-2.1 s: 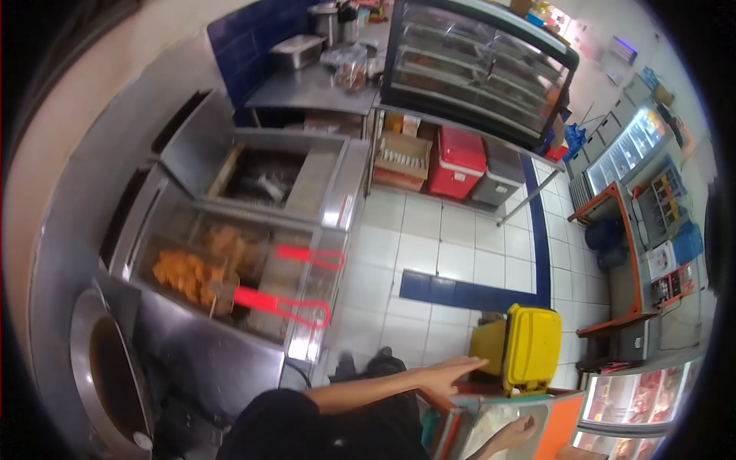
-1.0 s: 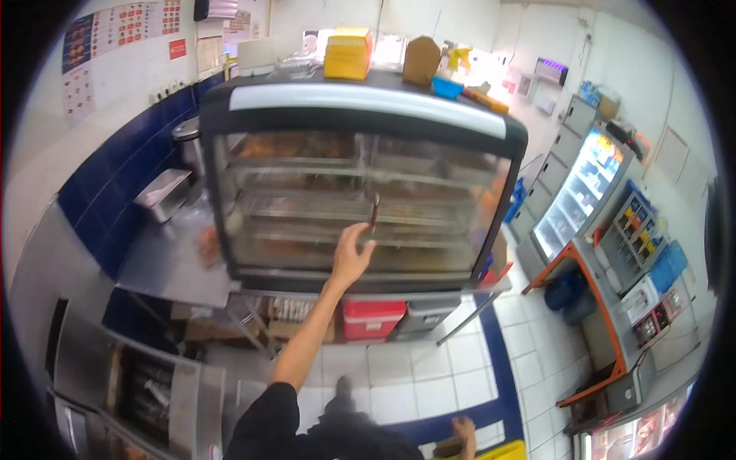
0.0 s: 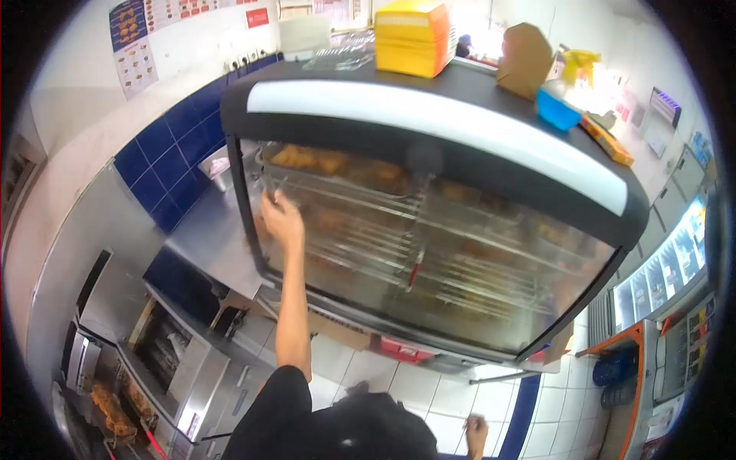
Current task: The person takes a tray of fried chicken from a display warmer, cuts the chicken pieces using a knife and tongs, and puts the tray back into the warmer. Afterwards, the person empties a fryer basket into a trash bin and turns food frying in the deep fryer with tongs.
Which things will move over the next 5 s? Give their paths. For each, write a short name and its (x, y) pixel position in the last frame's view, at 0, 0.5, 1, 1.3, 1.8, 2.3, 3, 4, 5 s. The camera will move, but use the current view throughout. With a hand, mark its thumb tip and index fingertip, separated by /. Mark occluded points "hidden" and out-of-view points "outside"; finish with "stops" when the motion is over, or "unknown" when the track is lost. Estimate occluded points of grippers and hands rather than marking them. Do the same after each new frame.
metal tray of fried chicken: (339, 169) (339, 169) (317, 170) (279, 199) (273, 305) (221, 352) (166, 335) (168, 347) (167, 347)
sliding glass warmer door: (336, 228) (488, 263) (488, 263) (488, 263) (488, 263) hidden hidden hidden hidden
small rounded fried chicken piece: hidden hidden (365, 171) (323, 202) (311, 339) (230, 385) (149, 359) hidden hidden
broad fried chicken piece: hidden hidden (302, 158) (258, 186) (257, 299) (204, 345) (158, 330) hidden hidden
craggy fried chicken piece: hidden hidden hidden (235, 169) (239, 270) (195, 319) hidden hidden hidden
oblong fried chicken piece: hidden hidden hidden (214, 180) (221, 277) (185, 324) hidden hidden hidden
fried chicken drumstick: hidden hidden hidden (326, 173) (341, 318) (258, 373) hidden hidden hidden
left hand: (281, 193)/(267, 190) (330, 204)/(334, 197) (309, 174)/(305, 185) (252, 217)/(252, 225) (230, 330)/(225, 322) (159, 363)/(156, 360) outside outside unknown
right hand: (471, 415)/(469, 417) (439, 374)/(441, 372) (383, 353)/(385, 351) (410, 285)/(388, 283) (362, 267)/(334, 281) (235, 336)/(240, 335) (174, 346)/(176, 350) (181, 362)/(192, 358) outside

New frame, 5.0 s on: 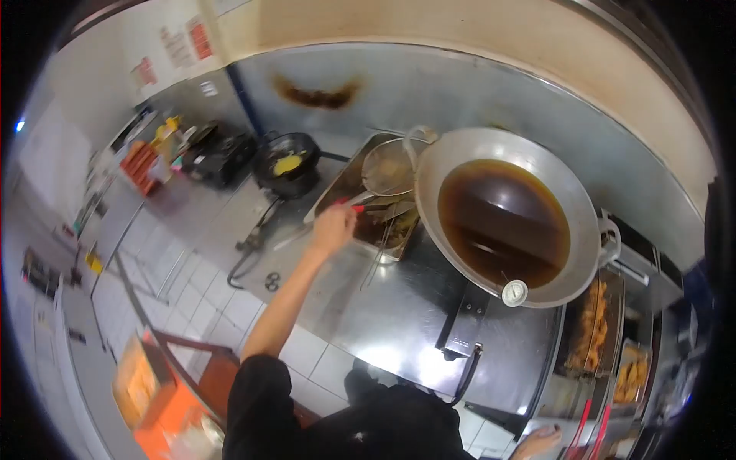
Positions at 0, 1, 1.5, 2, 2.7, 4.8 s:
red-handled metal tongs: (377, 208) (321, 217) hidden hidden hidden hidden
left hand: (355, 223)/(353, 215) (312, 255)/(316, 235) unknown
right hand: (553, 427)/(557, 427) (420, 455)/(422, 455) unknown

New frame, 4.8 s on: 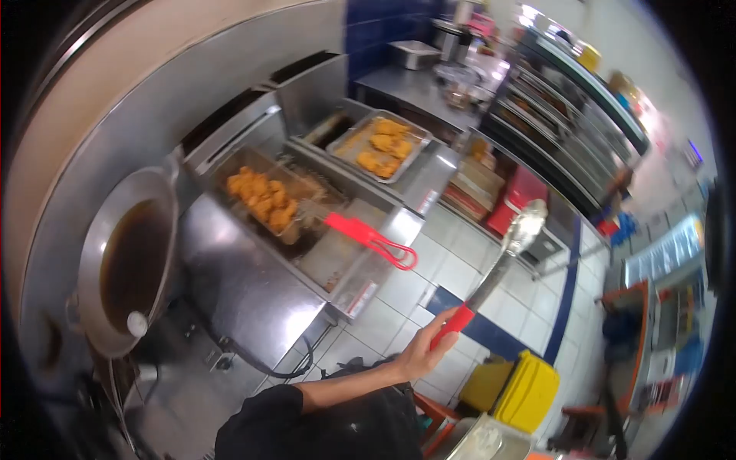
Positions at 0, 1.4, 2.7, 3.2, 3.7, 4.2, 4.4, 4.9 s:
red-handled metal tongs: hidden (255, 192) (380, 128) (389, 162) (389, 153) (400, 149) (391, 141) (385, 144)
black-handled knife: hidden (372, 170) (395, 152) (422, 151) (412, 149) (411, 151) (402, 151) (401, 144)
small rounded fried chicken piece: (368, 160) (368, 160) (368, 160) (368, 160) (364, 145) (353, 144) stops
broad fried chicken piece: (382, 143) (382, 143) (382, 143) (382, 143) (382, 143) (382, 143) (373, 132) (376, 126)

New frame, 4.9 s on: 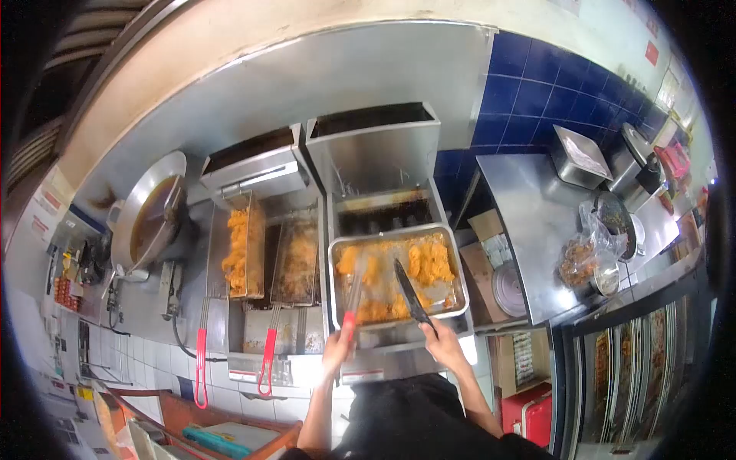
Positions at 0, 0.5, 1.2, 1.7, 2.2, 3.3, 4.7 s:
red-handled metal tongs: (353, 299) (386, 310) (394, 294) (389, 301) (369, 290) (397, 302) (400, 288)
black-handled knife: (412, 297) (447, 286) (431, 288) (442, 275) (434, 282) (448, 279) (429, 284)
craggy fried chicken piece: (421, 262) (421, 262) (410, 249) (390, 264) stops
oblong fried chicken piece: (440, 259) (440, 259) (440, 259) (440, 259) (440, 259) (440, 259) (413, 251)
left hand: (349, 325)/(356, 335) (385, 335)/(383, 343) (394, 324)/(397, 327) (382, 325)/(389, 340) (374, 322)/(368, 324) (396, 333)/(382, 330) (400, 314)/(404, 320)
right hand: (426, 325)/(426, 326) (460, 308)/(461, 308) (441, 305)/(443, 305) (455, 297)/(456, 296) (445, 302)/(447, 301) (456, 299)/(460, 302) (438, 298)/(443, 303)

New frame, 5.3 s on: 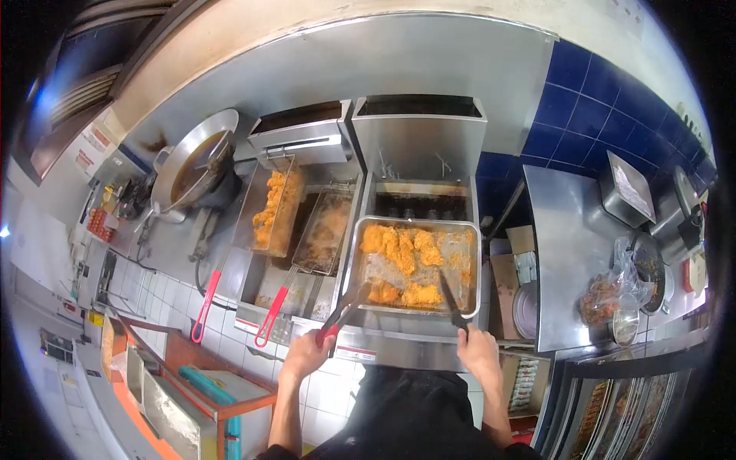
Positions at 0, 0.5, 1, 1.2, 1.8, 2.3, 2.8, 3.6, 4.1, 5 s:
red-handled metal tongs: (343, 313) (335, 305) (354, 309) (368, 304) (376, 313) (399, 299) (391, 266) (227, 228) (242, 216) (232, 209)
black-handled knife: (452, 302) (418, 307) (428, 303) (452, 302) (477, 293) (469, 312) (485, 284) (408, 257) (362, 301) (356, 316)
fried chicken drumstick: (383, 293) (383, 293) (395, 292) (416, 269) (415, 238) stops
flat fried chicken piece: (421, 296) (421, 296) (421, 296) (421, 296) (421, 296) (445, 279) (440, 245) stops
golden fried chicken piece: hidden hidden hidden hidden hidden hidden hidden (242, 212) (256, 212) (260, 198)
left hand: (332, 336)/(320, 335) (314, 316)/(309, 325) (321, 331)/(330, 337) (340, 328)/(353, 333) (360, 335)/(352, 341) (372, 312)/(371, 318) (369, 280)/(365, 294) (220, 237)/(213, 219) (231, 226)/(222, 212) (219, 219)/(211, 219)
right hand: (462, 330)/(468, 337) (431, 327)/(440, 332) (444, 324)/(447, 330) (467, 326)/(464, 336) (485, 315)/(489, 322) (480, 333)/(481, 338) (492, 302)/(497, 309) (423, 292)/(427, 301) (367, 333)/(366, 339) (353, 344)/(353, 352)

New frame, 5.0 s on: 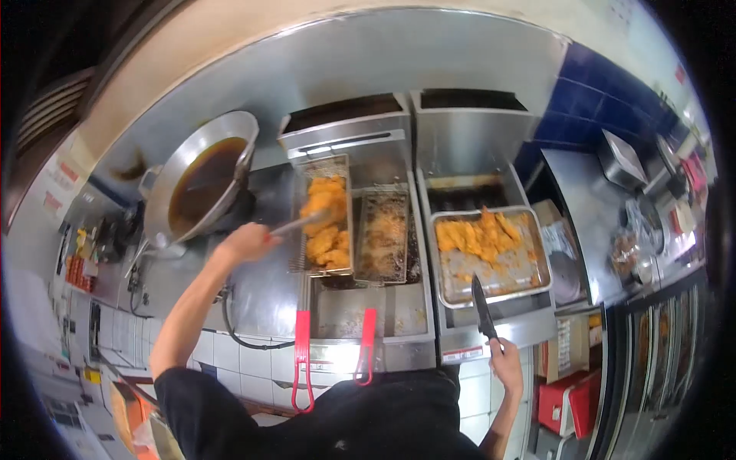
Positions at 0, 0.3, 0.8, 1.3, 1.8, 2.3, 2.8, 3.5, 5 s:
red-handled metal tongs: (294, 225) (300, 227) (443, 301) (303, 258) (307, 225) (306, 234) (293, 243) (407, 266) (301, 248)
black-handled knife: (484, 313) (491, 294) (504, 295) (493, 283) (499, 305) (492, 299) (491, 297) (532, 293) (527, 295)
golden fried chicken piece: (321, 208) (320, 195) (464, 277) stops
large golden fried chicken piece: (328, 245) (328, 245) (328, 245) (328, 245) (328, 245) (329, 242) (330, 240) (440, 231) (501, 269)
left hand: (279, 240)/(262, 243) (284, 255)/(265, 263) (445, 304)/(424, 322) (290, 270)/(261, 254) (292, 239)/(272, 209) (296, 245)/(280, 218) (280, 255)/(261, 246) (394, 295)/(364, 310) (295, 254)/(288, 229)
right hand: (494, 340)/(489, 349) (503, 320)/(501, 325) (515, 316)/(515, 321) (508, 308)/(510, 312) (510, 332)/(510, 337) (502, 327)/(501, 332) (502, 325)/(501, 329) (541, 317)/(540, 317) (535, 320)/(534, 323)

